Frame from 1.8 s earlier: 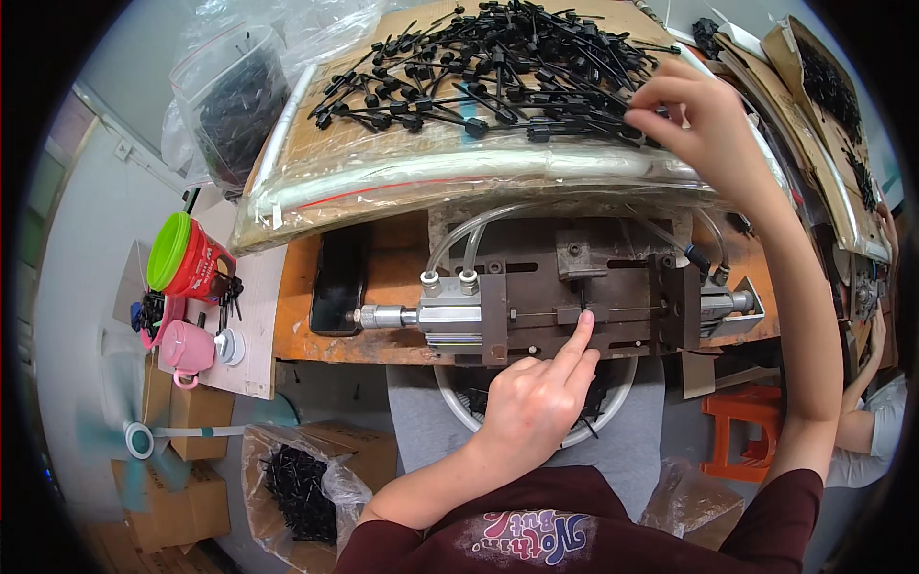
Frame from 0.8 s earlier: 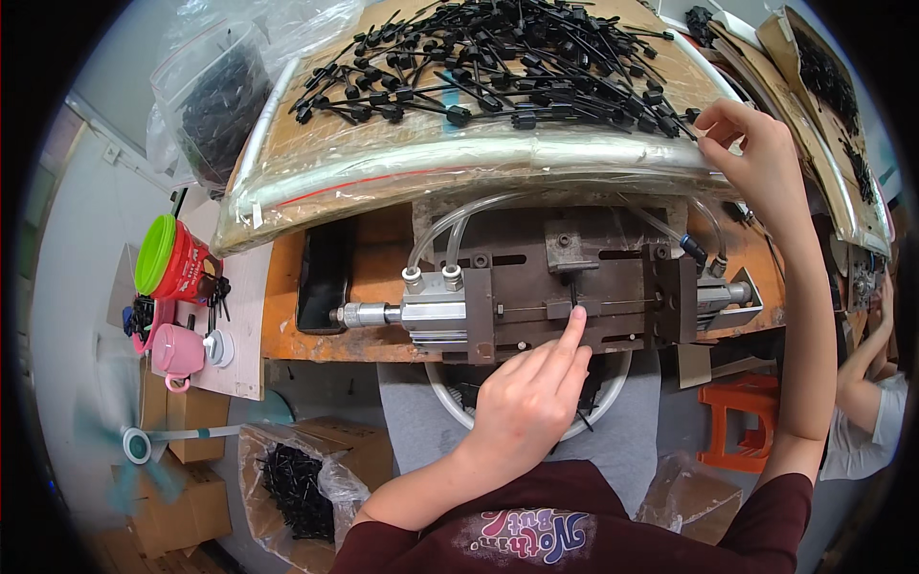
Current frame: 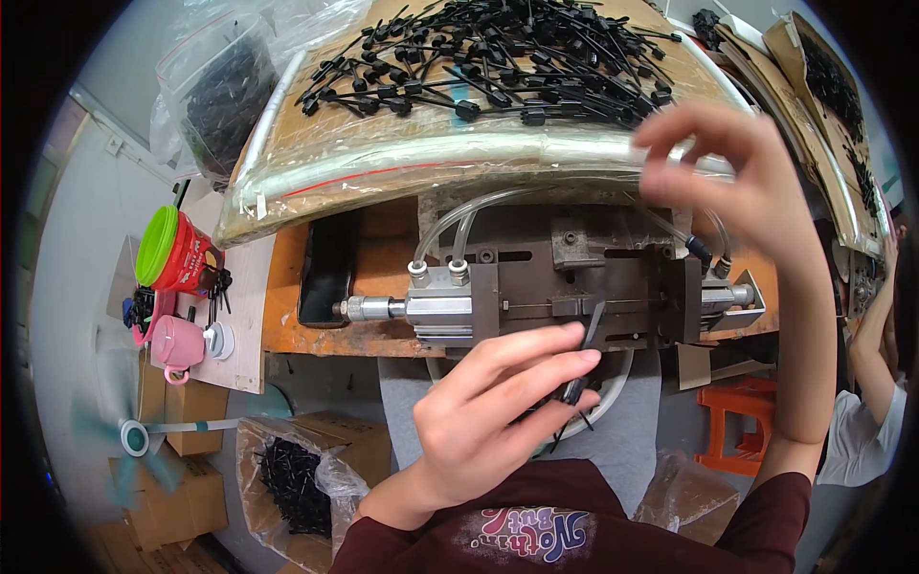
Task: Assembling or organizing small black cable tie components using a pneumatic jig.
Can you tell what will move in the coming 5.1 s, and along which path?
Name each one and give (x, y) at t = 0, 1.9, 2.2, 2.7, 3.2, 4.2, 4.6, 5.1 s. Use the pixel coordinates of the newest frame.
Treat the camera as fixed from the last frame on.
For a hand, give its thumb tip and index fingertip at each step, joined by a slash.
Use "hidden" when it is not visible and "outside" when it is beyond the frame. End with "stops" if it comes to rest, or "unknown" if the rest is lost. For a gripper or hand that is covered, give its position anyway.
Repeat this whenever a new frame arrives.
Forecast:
bunch of black plastic stems: hidden (647, 220) (640, 343) (636, 362) (703, 330) (642, 363) (683, 350) (672, 391)
black plastic stem with cylindrical head: hidden hidden hidden hidden (567, 337) (578, 320) hidden hidden
black plastic stem with cylindrical head: hidden hidden hidden hidden hidden (618, 364) (579, 308) (579, 316)
left hand: (577, 395)/(587, 352) (550, 353)/(507, 246) (561, 387)/(580, 351) (563, 430)/(579, 387) (569, 432)/(565, 384) (603, 430)/(603, 385) (575, 384)/(581, 359) (596, 407)/(610, 368)
right hand: (648, 188)/(644, 158) (670, 198)/(641, 166) (620, 360)/(604, 319) (612, 393)/(604, 346) (698, 326)/(707, 294) (612, 416)/(609, 391) (676, 375)/(698, 361) (675, 378)/(678, 368)

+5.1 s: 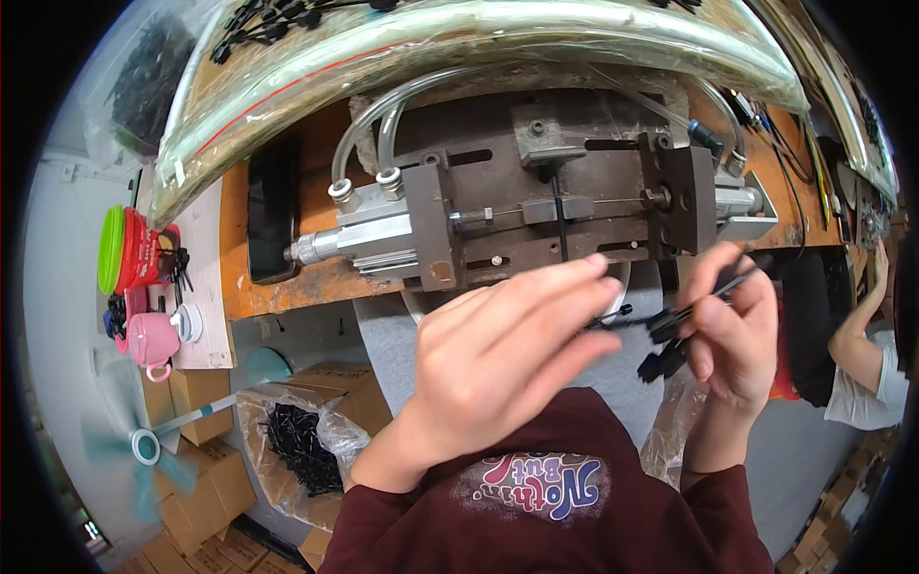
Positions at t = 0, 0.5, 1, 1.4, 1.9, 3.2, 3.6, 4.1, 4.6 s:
bunch of black plastic stems: (689, 319) (677, 317) (678, 325) (651, 329) (682, 329) (748, 289) (619, 243) (561, 212) (565, 222)
black plastic stem with cylindrical head: hidden (565, 238) (559, 210) (562, 238) hidden hidden hidden hidden hidden
black plastic stem with cylindrical head: hidden hidden hidden (623, 270) (561, 203) hidden hidden hidden hidden
black plastic stem with cylindrical head: hidden hidden hidden hidden hidden (561, 201) (565, 225) hidden hidden
left hand: (594, 339)/(608, 290) (559, 337)/(576, 294) (566, 305)/(572, 270) (588, 358)/(610, 320) (567, 294)/(568, 264) (551, 291)/(566, 264) (560, 324)/(566, 295) (547, 390)/(551, 368) (533, 366)/(535, 343)
right hand: (693, 302)/(694, 289) (703, 303)/(697, 264) (699, 295)/(701, 287) (664, 284)/(664, 270) (731, 294)/(722, 268) (758, 312)/(756, 242) (622, 301)/(625, 273) (591, 300)/(580, 274) (583, 304)/(584, 280)

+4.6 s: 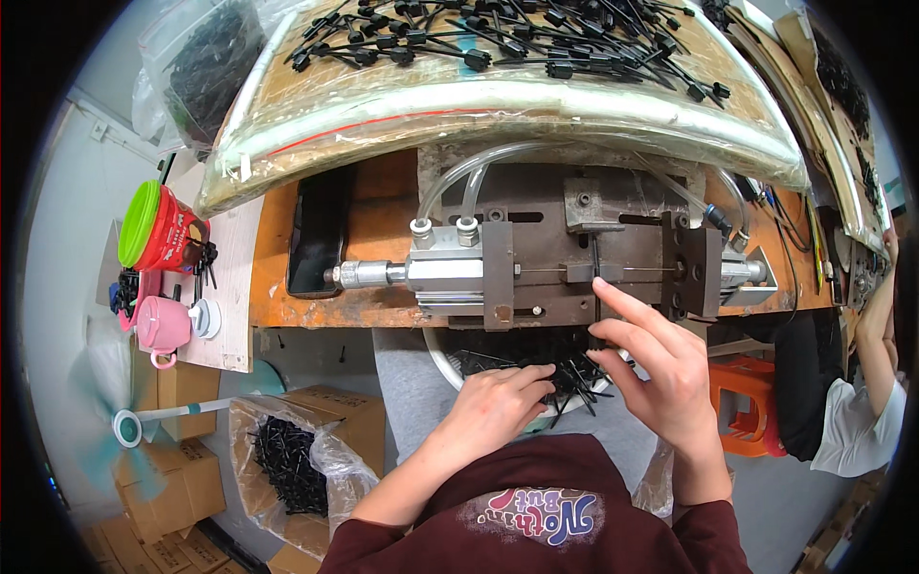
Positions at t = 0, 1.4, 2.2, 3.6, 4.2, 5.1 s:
black plastic stem with cylindrical head: hidden hidden hidden (626, 337) (599, 367) (621, 378)
left hand: (545, 409)/(549, 388) (557, 335)/(533, 348) (190, 232)/(185, 228) (340, 341)/(339, 296) (577, 425)/(587, 379) (575, 445)/(589, 424)
right hand: (602, 354)/(607, 333) (870, 149)/(851, 129) (686, 325)/(691, 302) (641, 322)/(625, 311) (657, 314)/(637, 316) (653, 325)/(629, 336)

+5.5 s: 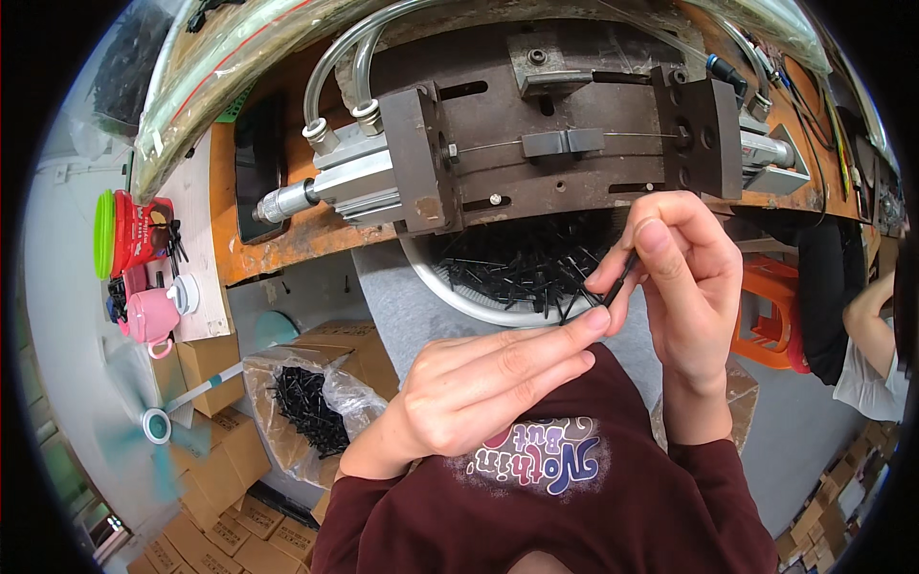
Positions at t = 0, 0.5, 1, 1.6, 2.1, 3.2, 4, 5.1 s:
black plastic stem with cylindrical head: (615, 287) (611, 291) (608, 275) (565, 134) (565, 131) hidden hidden hidden
left hand: (569, 374)/(579, 347) (572, 378)/(578, 348) (566, 366)/(579, 337) (572, 241)/(575, 207) (569, 237)/(574, 202) (493, 309)/(504, 294) (520, 311)/(534, 285) (523, 322)/(539, 303)
right hand: (644, 223)/(620, 227) (634, 242)/(612, 240) (610, 262)/(594, 268) (627, 293)/(621, 284) (611, 320)/(643, 255) (554, 235)/(557, 210) (579, 339)/(568, 312) unknown

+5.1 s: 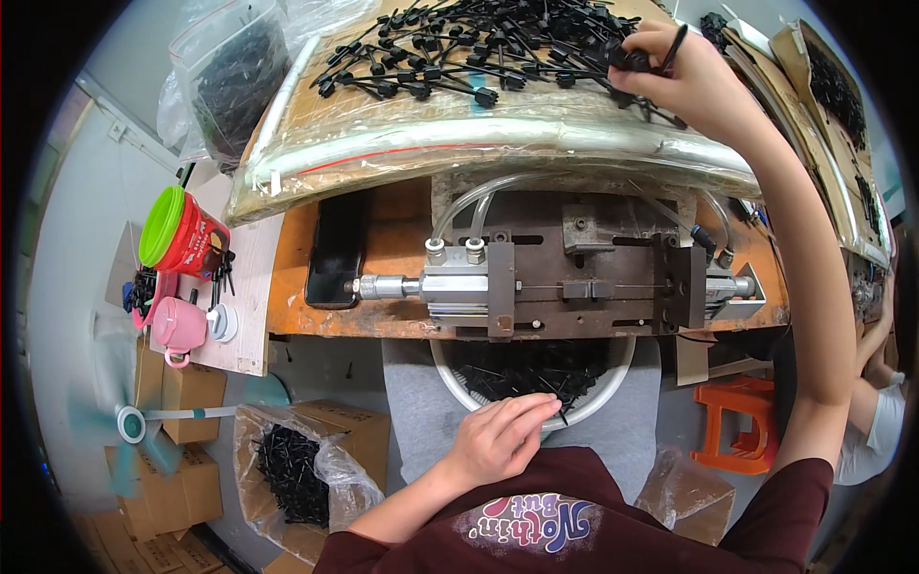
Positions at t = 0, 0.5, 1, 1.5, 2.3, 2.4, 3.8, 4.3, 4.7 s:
bunch of black plastic stems: (640, 60) (692, 195) (620, 353) (637, 378) (712, 383) (710, 384) (645, 390) (703, 384) (670, 380)
black plastic stem with cylindrical head: hidden hidden hidden hidden (590, 284) (590, 284) (592, 307) hidden hidden
black plastic stem with cylindrical head: hidden hidden hidden hidden hidden hidden (639, 353) (590, 282) (590, 300)
left hand: (534, 419)/(552, 402) (563, 365)/(568, 309) (599, 427)/(609, 371) (577, 431)/(601, 399) (579, 362)/(590, 335) (580, 362)/(590, 334) (625, 427)/(631, 389) (585, 360)/(592, 333) (613, 398)/(632, 364)
right hand: (618, 79)/(629, 64) (666, 179)/(644, 154) (613, 370)/(609, 330) (639, 382)/(623, 375) (688, 367)/(703, 353) (685, 367)/(700, 352) (625, 391)/(632, 353) (754, 367)/(674, 345) (703, 336)/(661, 370)

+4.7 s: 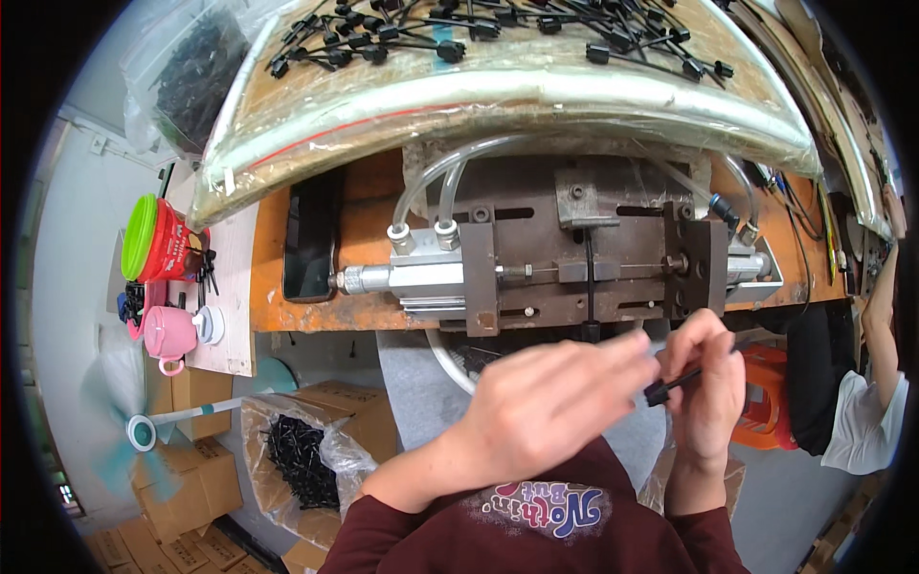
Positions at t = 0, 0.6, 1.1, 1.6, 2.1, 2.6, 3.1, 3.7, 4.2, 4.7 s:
bunch of black plastic stems: (682, 379) (585, 263) (588, 255) (591, 278) hidden hidden hidden hidden hidden hidden
bunch of black plastic stems: hidden hidden outside outside (649, 368) (732, 330) (729, 351) (656, 385) (708, 363) (683, 354)
black plastic stem with cylindrical head: hidden hidden hidden hidden hidden (586, 282) (591, 260) hidden hidden hidden
black plastic stem with cylindrical head: hidden hidden hidden hidden hidden hidden hidden (614, 335) (590, 263) (589, 284)
left hand: (617, 397)/(640, 362) (583, 356)/(585, 333) (591, 346)/(593, 325) (595, 379)/(593, 355) (618, 423)/(622, 345) (578, 371)/(590, 345) (587, 346)/(593, 320) (620, 410)/(626, 364) (593, 347)/(594, 320) (614, 413)/(640, 387)
right hand: (722, 329)/(672, 364) (582, 13)/outside (584, 5)/outside outside (629, 371)/(642, 346) (719, 336)/(750, 329) (707, 362)/(752, 354) (638, 394)/(648, 387) (695, 356)/(728, 326) (679, 343)/(681, 316)

